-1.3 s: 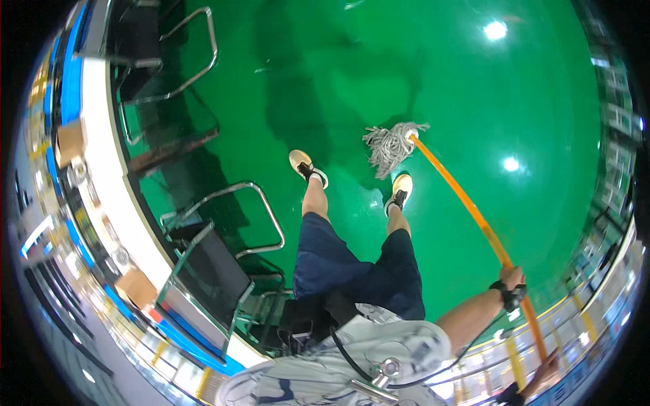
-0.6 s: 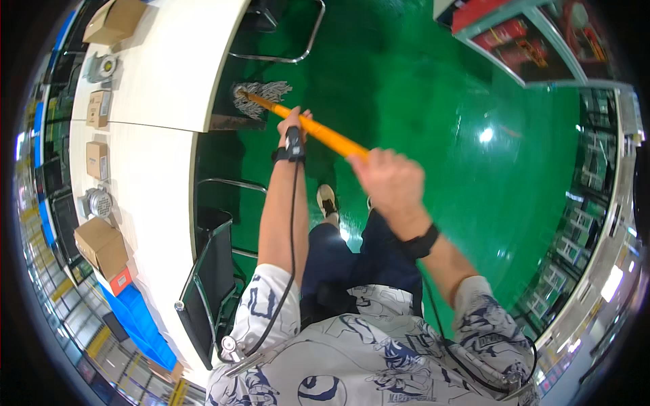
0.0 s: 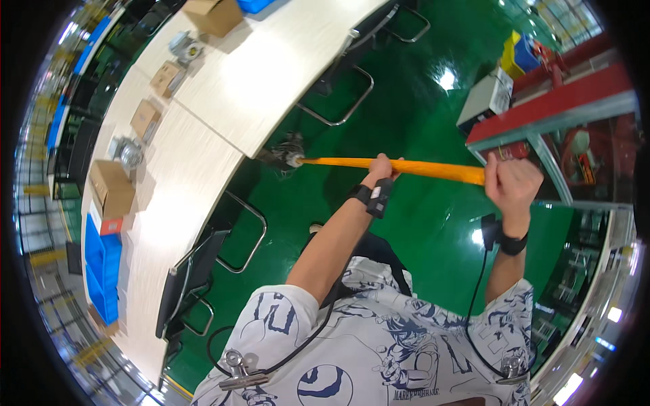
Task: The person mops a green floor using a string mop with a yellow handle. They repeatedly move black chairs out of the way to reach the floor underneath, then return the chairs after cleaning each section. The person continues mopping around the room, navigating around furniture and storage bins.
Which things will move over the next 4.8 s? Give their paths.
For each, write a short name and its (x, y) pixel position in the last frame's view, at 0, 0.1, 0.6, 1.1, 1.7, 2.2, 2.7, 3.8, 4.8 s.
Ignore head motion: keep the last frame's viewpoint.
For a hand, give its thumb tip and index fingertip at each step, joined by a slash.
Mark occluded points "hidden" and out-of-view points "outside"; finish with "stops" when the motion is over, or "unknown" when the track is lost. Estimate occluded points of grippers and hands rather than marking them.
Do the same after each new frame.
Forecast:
string mop with yellow handle: (371, 163) (367, 156) (330, 119) (336, 121) (336, 121) (336, 121) (336, 121) (336, 121) (333, 105)
black chair with chrome frame: (200, 264) (200, 264) (200, 264) (200, 264) (197, 282) (212, 287) (246, 320) (328, 393) hidden
left hand: (383, 154)/(389, 158) (378, 147)/(387, 149) (293, 165)/(299, 162) (241, 339)/(245, 332) (161, 323)/(160, 328) (199, 349)/(198, 355) (268, 381)/(267, 384) outside (233, 322)/(233, 322)
right hand: (494, 154)/(504, 179) (488, 126)/(502, 148) (308, 18)/(319, 18) (291, 51)/(291, 40) (187, 279)/(182, 263) (223, 287)/(215, 274) (266, 319)/(257, 306) (301, 384)/(289, 386) (335, 42)/(338, 39)

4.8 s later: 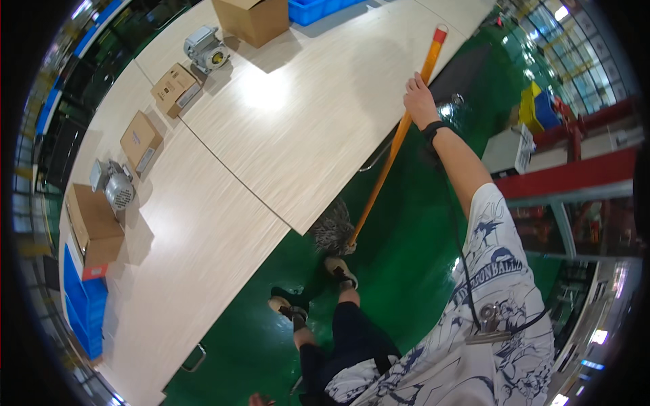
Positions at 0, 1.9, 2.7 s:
string mop with yellow handle: (386, 171) (274, 371) (303, 309)
left hand: (260, 398)/(256, 394) (282, 392)/(277, 392) (322, 324)/(313, 329)
right hand: (413, 100)/(415, 97) outside (275, 403)/(271, 401)

